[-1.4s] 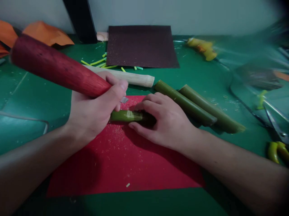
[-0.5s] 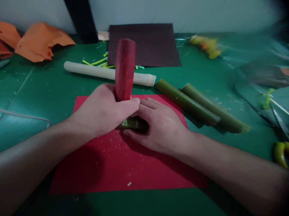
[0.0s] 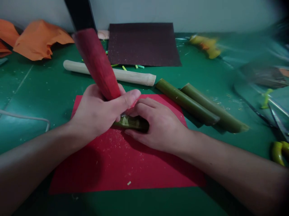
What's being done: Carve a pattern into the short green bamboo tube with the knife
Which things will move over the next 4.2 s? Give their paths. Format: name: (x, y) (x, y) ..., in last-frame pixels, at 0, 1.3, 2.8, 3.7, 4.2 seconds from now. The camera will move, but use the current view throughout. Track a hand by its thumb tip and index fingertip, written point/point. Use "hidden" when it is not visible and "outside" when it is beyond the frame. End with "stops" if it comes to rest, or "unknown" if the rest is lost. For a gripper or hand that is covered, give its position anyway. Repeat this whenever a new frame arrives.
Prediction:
carving knife with red wooden handle: (101, 73) (111, 79) (104, 79) (99, 78) (108, 81)
left hand: (141, 90)/(128, 106) (144, 101)/(131, 115) (157, 100)/(129, 118) (155, 87)/(128, 116) (150, 101)/(129, 121)

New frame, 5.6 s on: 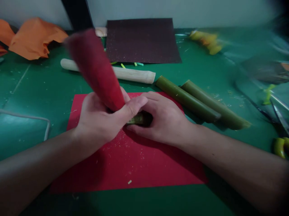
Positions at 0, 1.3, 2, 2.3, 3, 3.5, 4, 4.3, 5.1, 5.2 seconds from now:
carving knife with red wooden handle: (101, 79) (103, 79) (87, 78) (100, 81) (90, 82) (101, 80) (107, 83) (91, 84) (105, 79) (102, 80)
left hand: (147, 94)/(131, 111) (153, 92)/(130, 117) (145, 85)/(129, 106) (152, 94)/(133, 117) (145, 91)/(133, 105) (153, 90)/(128, 116) (150, 100)/(131, 119) (148, 93)/(134, 105) (147, 94)/(132, 113) (146, 94)/(133, 110)

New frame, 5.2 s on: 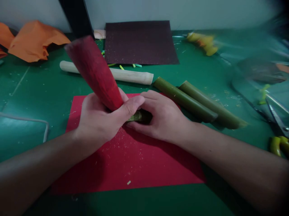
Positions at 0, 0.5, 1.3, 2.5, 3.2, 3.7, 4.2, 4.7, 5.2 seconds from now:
carving knife with red wooden handle: (100, 81) (96, 82) (93, 77) (96, 76) (120, 75) (123, 72) (107, 76) (113, 72) (107, 73)
short green bamboo tube with carved pattern: (135, 116) (134, 116) (132, 118) (132, 118) (134, 118) (131, 119) (130, 118) stops
left hand: (144, 94)/(131, 110) (141, 94)/(131, 104) (142, 85)/(130, 110) (142, 86)/(128, 107) (147, 89)/(133, 108) (141, 87)/(127, 107) (139, 86)/(123, 111) (137, 88)/(120, 106) (134, 88)/(123, 104)
right hand: (129, 121)/(132, 113) (129, 120)/(133, 111) (128, 123)/(133, 114) (129, 124)/(133, 116) (126, 121)/(128, 111) (128, 122)/(125, 111) (126, 122)/(125, 110) (125, 122)/(124, 110) (127, 121)/(129, 115)

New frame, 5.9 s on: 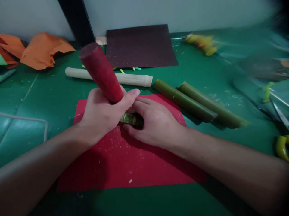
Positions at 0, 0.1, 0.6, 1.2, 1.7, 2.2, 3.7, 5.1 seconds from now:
carving knife with red wooden handle: (106, 79) (102, 77) (115, 81) (110, 81) (108, 81) (110, 81) (113, 83) (111, 83)
left hand: (136, 90)/(125, 107) (136, 87)/(126, 104) (140, 94)/(121, 115) (137, 92)/(122, 114) (138, 94)/(125, 109) (140, 94)/(122, 114) (141, 98)/(125, 115) (141, 94)/(123, 116)

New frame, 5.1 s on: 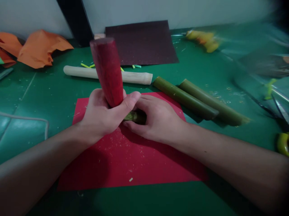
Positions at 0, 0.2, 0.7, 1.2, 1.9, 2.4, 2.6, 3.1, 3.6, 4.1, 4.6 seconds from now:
carving knife with red wooden handle: (110, 80) (113, 81) (95, 82) (95, 77) (112, 87) (95, 79) (108, 82) (103, 82) (114, 84) (105, 81) (104, 84)
short green bamboo tube with carved pattern: (131, 116) (131, 117) (129, 115) (132, 119) (138, 121) (130, 119) (132, 121) (131, 120) (134, 122) (132, 121) (134, 120)
left hand: (141, 91)/(123, 114) (143, 94)/(126, 113) (139, 90)/(127, 105) (146, 88)/(130, 112) (148, 101)/(131, 117) (146, 90)/(129, 111) (157, 98)/(133, 117) (144, 95)/(131, 108) (149, 99)/(128, 118) (156, 98)/(130, 116) (146, 99)/(134, 108)
right hand: (127, 121)/(127, 112) (127, 121)/(128, 113) (128, 121)/(129, 112) (129, 125)/(131, 115) (130, 123)/(130, 115) (129, 126)/(132, 116) (129, 125)/(129, 113) (132, 125)/(130, 116) (131, 125)/(130, 116) (130, 126)/(129, 115) (131, 123)/(132, 114)

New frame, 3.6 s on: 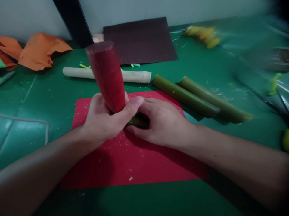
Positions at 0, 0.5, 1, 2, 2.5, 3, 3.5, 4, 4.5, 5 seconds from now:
carving knife with red wooden handle: (110, 84) (101, 81) (100, 84) (100, 82) (58, 46) (96, 85) (95, 92) (95, 95) (106, 88) (94, 91)
short green bamboo tube with carved pattern: (134, 121) (131, 121) (133, 119) (131, 119) (126, 118) (129, 128) stops
left hand: (146, 97)/(126, 118) (152, 96)/(127, 116) (143, 98)/(132, 107) (141, 91)/(130, 105) (136, 57)/(126, 96) (143, 92)/(130, 110) (141, 98)/(131, 112) (141, 100)/(133, 114) (141, 98)/(123, 123) (142, 99)/(133, 114)
right hand: (130, 124)/(130, 115) (129, 125)/(128, 114) (130, 123)/(131, 113) (129, 124)/(130, 115) (136, 119)/(134, 115) (141, 117)/(129, 113) (142, 120)/(129, 115) (139, 120)/(128, 119) stops

